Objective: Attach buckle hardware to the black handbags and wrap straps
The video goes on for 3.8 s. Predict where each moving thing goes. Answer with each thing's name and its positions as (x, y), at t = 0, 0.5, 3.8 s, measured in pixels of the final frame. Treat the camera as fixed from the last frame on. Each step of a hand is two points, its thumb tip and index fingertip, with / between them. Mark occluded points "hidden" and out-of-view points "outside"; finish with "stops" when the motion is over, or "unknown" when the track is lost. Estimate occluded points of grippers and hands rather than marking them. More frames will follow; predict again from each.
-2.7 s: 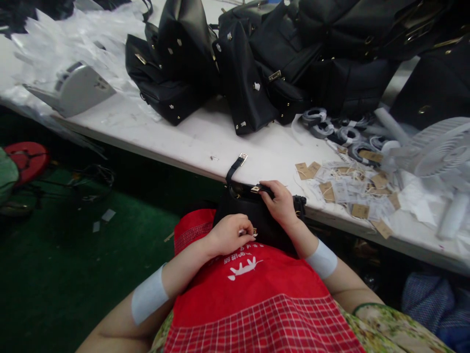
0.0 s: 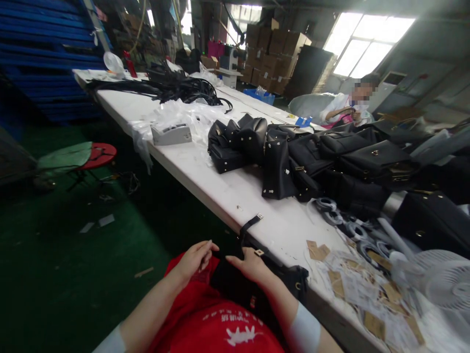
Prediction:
black handbag with gold hardware: (257, 284) hidden (291, 248)
left hand: (213, 241)/(216, 252) (225, 237)/(227, 237) (260, 276)/(257, 274)

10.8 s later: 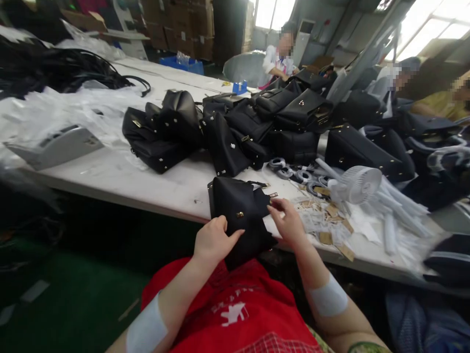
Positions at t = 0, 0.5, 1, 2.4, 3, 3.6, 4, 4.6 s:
black handbag with gold hardware: (239, 218) (238, 223) (239, 214) (249, 212) (278, 206) hidden hidden hidden
black handbag with gold hardware: (222, 145) (222, 145) (222, 145) (222, 145) (222, 145) (222, 145) (222, 146) (225, 184)
small wad of white protective film: hidden hidden hidden hidden hidden hidden (157, 252) (175, 255)
left hand: (242, 232)/(226, 235) (228, 227)/(219, 233) (217, 221)/(217, 231) unknown
right hand: (268, 209)/(269, 203) (256, 251)/(251, 241) (262, 222)/(261, 220) (309, 224)/(314, 225) (294, 224)/(289, 224) (337, 137)/(329, 144) (231, 178)/(238, 163) (238, 192)/(245, 194)

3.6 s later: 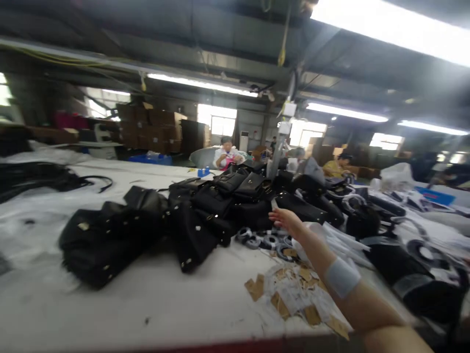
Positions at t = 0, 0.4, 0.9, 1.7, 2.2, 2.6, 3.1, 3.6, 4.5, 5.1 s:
black handbag with gold hardware: (191, 237) (187, 235) (189, 279) (191, 302) (194, 298) (200, 295) (208, 289) (208, 294) (195, 300) (196, 295)
small wad of white protective film: hidden outside outside outside outside (166, 330) hidden hidden outside (169, 350)
right hand: (275, 208)/(273, 212) (198, 266)/(205, 246) (207, 284)/(215, 283) (213, 324)/(218, 325) (212, 329)/(223, 326) outside/(216, 344) outside/(215, 343) (205, 349)/(216, 340) (220, 311)/(227, 307) (219, 312)/(227, 308)

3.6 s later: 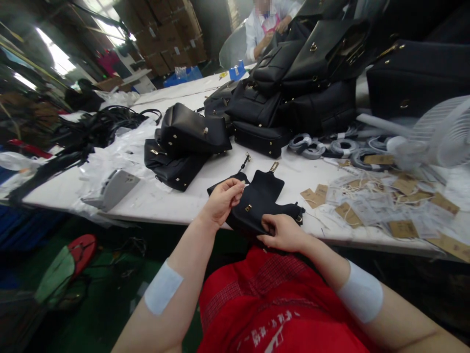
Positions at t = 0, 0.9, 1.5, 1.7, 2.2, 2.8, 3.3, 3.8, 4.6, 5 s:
black handbag with gold hardware: (253, 208) (243, 209) (242, 207) (248, 212) (262, 214) (266, 207) (259, 217) (251, 217) (255, 214) (257, 251)
small wad of white protective film: hidden (258, 245) (231, 233) (210, 221) (215, 211) hidden hidden hidden hidden hidden
left hand: (247, 184)/(241, 190) (269, 244)/(269, 237) (242, 228)/(241, 229) (219, 215)/(218, 206) (226, 205)/(224, 202) (222, 199)/(223, 201) (230, 188)/(228, 192) (207, 220)/(208, 218) (217, 249)/(227, 256) (202, 245)/(208, 244)
right hand: (260, 237)/(269, 233) (271, 216)/(279, 213) (269, 217)/(278, 214) (278, 220)/(288, 217) (295, 221)/(304, 214) (295, 223)/(303, 213) (295, 220)/(305, 213) (286, 227)/(292, 220) (269, 239)/(266, 220) (288, 276)/(271, 262)

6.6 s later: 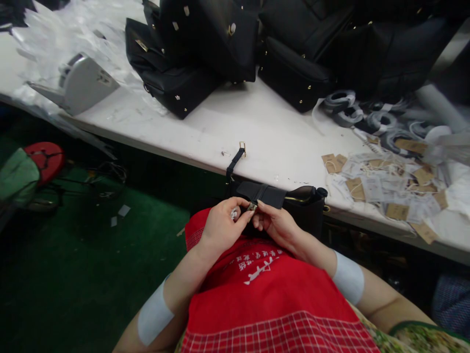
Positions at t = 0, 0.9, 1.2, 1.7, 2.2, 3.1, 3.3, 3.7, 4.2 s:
small wad of white protective film: (235, 213) (238, 213) (233, 212) (238, 210) (240, 220) (236, 208) (234, 209) (236, 219) (239, 228)
left hand: (250, 212)/(249, 209) (249, 209)/(250, 216) (247, 210)/(247, 208) (248, 207)/(249, 212) (251, 213)/(251, 222) (248, 204)/(246, 211) (248, 203)/(244, 210) (248, 216)/(244, 215) (249, 224)/(247, 225)

